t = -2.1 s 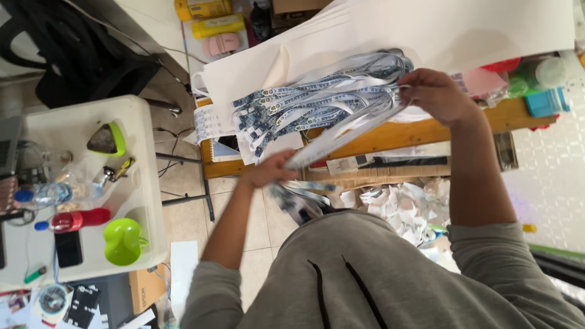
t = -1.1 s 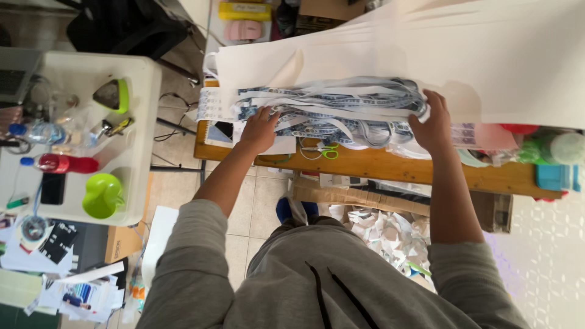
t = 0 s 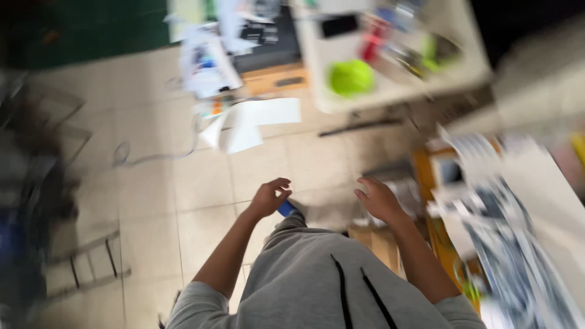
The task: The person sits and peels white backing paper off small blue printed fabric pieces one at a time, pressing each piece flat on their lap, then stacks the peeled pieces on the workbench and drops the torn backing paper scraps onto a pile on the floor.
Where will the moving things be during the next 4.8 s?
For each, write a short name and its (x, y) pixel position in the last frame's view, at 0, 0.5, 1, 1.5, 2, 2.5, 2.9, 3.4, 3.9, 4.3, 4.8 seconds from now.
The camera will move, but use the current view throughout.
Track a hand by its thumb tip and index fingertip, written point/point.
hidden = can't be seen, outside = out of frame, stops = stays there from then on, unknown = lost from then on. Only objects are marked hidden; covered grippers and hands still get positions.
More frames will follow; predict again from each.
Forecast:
stack of white sheets with green lines: hidden hidden hidden hidden outside outside outside outside outside outside (14, 164)
left hand: (290, 192)/(289, 182) (186, 167)/(182, 160) (94, 146)/(90, 145) (15, 136)/(10, 136) outside outside outside outside outside outside (24, 151)/(43, 166)
right hand: (356, 192)/(359, 180) (222, 153)/(220, 142) (113, 116)/(107, 109) (19, 94)/(13, 90) outside outside outside outside outside outside (16, 172)/(31, 175)

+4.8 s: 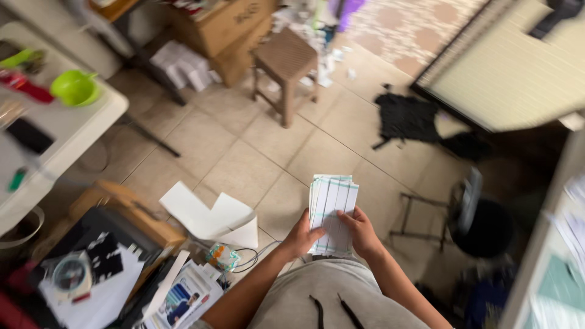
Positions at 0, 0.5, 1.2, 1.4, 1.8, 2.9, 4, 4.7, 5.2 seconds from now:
stack of white sheets with green lines: (333, 213) (283, 81) outside outside outside outside stops
left hand: (324, 229)/(322, 206) (282, 98)/(275, 91) outside outside outside outside outside outside outside
right hand: (339, 209)/(335, 203) (296, 81)/(289, 79) outside outside outside outside outside outside outside

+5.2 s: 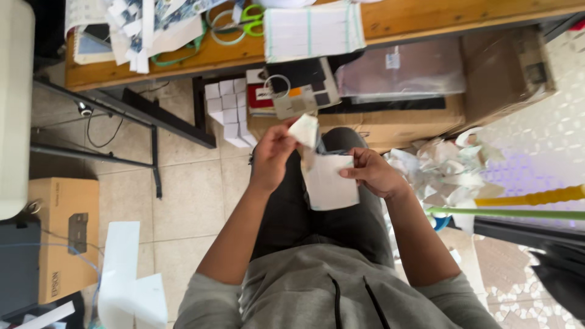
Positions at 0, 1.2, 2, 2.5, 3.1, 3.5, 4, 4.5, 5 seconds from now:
white backing paper sheet: (329, 181) (313, 169) (334, 149) (324, 145) (429, 145) hidden hidden hidden hidden
bunch of short blue printed fabric strips: (331, 151) (323, 130) (364, 125) (431, 124) (448, 164) (398, 136) (384, 134) (431, 19) (421, 15)
left hand: (289, 141)/(289, 135) (307, 155)/(312, 152) (317, 158)/(324, 150) (296, 148)/(301, 142) (423, 139)/(428, 132) (381, 145)/(372, 142) (376, 147)/(373, 142) (412, 27)/(406, 26) (364, 24)/(366, 2)
right hand: (345, 170)/(341, 159) (332, 134)/(319, 131) (364, 117)/(359, 116) (454, 108)/(444, 108) (460, 150)/(453, 145) (392, 135)/(391, 122) (394, 120)/(389, 115) (437, 11)/(439, 9) (459, 23)/outside

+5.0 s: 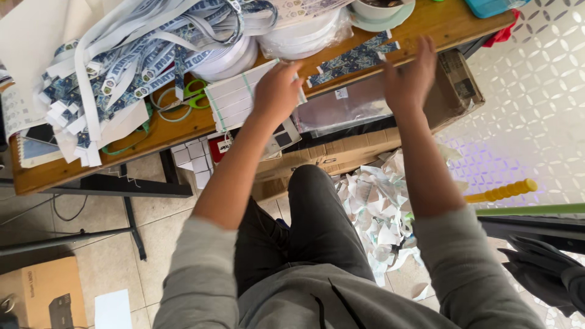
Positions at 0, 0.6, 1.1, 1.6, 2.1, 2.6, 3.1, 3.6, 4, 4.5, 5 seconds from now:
white backing paper sheet: hidden (249, 102) (291, 234) (298, 227) (307, 209) (301, 229) (309, 215) (315, 224) (307, 231) (302, 236) (298, 197)
bunch of short blue printed fabric strips: hidden hidden hidden (280, 204) (294, 177) (295, 190) (309, 181) (285, 196) (291, 195) (294, 217) (295, 175)
left hand: (301, 83)/(299, 63) (235, 117)/(238, 110) (276, 214)/(277, 206) (251, 221)/(251, 216) (173, 171)/(177, 175) (292, 219)/(287, 210) (272, 213)/(276, 209) (260, 198)/(259, 194) (255, 205)/(253, 205) (241, 211)/(238, 215) (298, 214)/(286, 186)
right hand: (386, 64)/(420, 39) (299, 172)/(302, 155) (289, 209)/(288, 203) (308, 199)/(303, 197) (308, 203)/(306, 195) (304, 207)/(300, 194) (318, 187)/(316, 184) (308, 204)/(297, 192) (302, 220)/(291, 207) (309, 228)/(310, 215) (300, 208)/(293, 191)

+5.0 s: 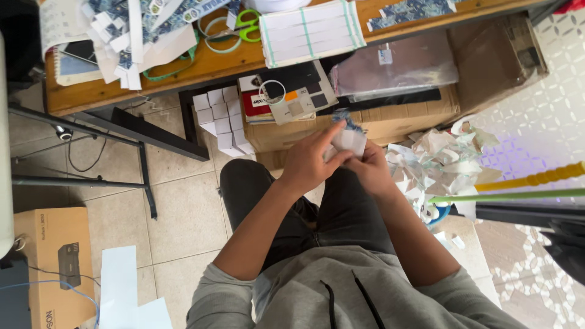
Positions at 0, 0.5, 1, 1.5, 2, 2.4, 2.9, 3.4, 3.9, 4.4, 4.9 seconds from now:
white backing paper sheet: (348, 143) (335, 162) (363, 159) hidden hidden hidden hidden hidden hidden hidden hidden
bunch of short blue printed fabric strips: (346, 121) (384, 128) (475, 147) (476, 161) (412, 108) (397, 97) (415, 64) outside (419, 3) stops
white backing paper sheet: hidden hidden hidden hidden hidden hidden hidden hidden (294, 42) (335, 115) (377, 148)
left hand: (350, 157)/(340, 127) (331, 176)/(331, 170) (367, 138)/(361, 131) (441, 144)/(440, 149) (392, 128)/(397, 125) (385, 96)/(382, 101) (381, 92)/(379, 82) (391, 3)/outside (283, 66)/(289, 56) (323, 109)/(328, 103) (293, 133)/(294, 135)
right hand: (346, 157)/(339, 140) (386, 118)/(378, 121) (478, 141)/(472, 135) (465, 160)/(458, 153) (408, 110)/(403, 105) (422, 79)/(393, 76) (427, 52)/(417, 50) outside (379, 85)/(388, 74) (338, 113)/(342, 89) (396, 119)/(393, 128)

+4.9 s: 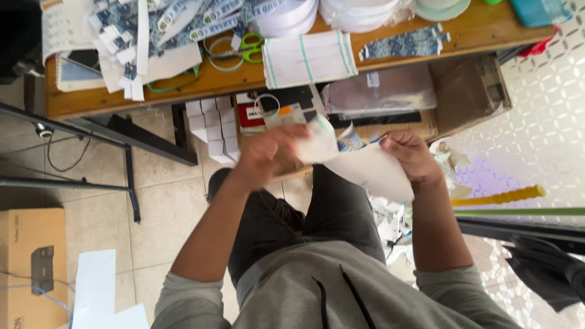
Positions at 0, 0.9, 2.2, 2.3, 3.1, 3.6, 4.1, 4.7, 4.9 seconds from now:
white backing paper sheet: (366, 169) (346, 170) (312, 158) (298, 148) (353, 147) (357, 147) (447, 186) hidden hidden
bunch of short blue printed fabric strips: (350, 139) (337, 130) (358, 132) (351, 136) (417, 162) (395, 175) (467, 195) (377, 163) (314, 156)
single short blue printed fabric strip: hidden hidden hidden hidden (253, 183) hidden hidden (299, 159) (283, 156)
left hand: (293, 155)/(293, 155) (326, 161)/(322, 157) (294, 136)/(297, 136) (290, 141)/(292, 135) (352, 133)/(356, 137) (353, 135)/(357, 130) (347, 145)/(348, 145) (295, 156)/(290, 151) (295, 164)/(289, 151)
right hand: (383, 142)/(380, 150) (359, 143)/(357, 145) (358, 130)/(359, 126) (364, 127)/(365, 124) (436, 154)/(429, 152) (377, 178)/(383, 172) (451, 184)/(454, 195) (377, 162)/(380, 157) (315, 147)/(314, 144)

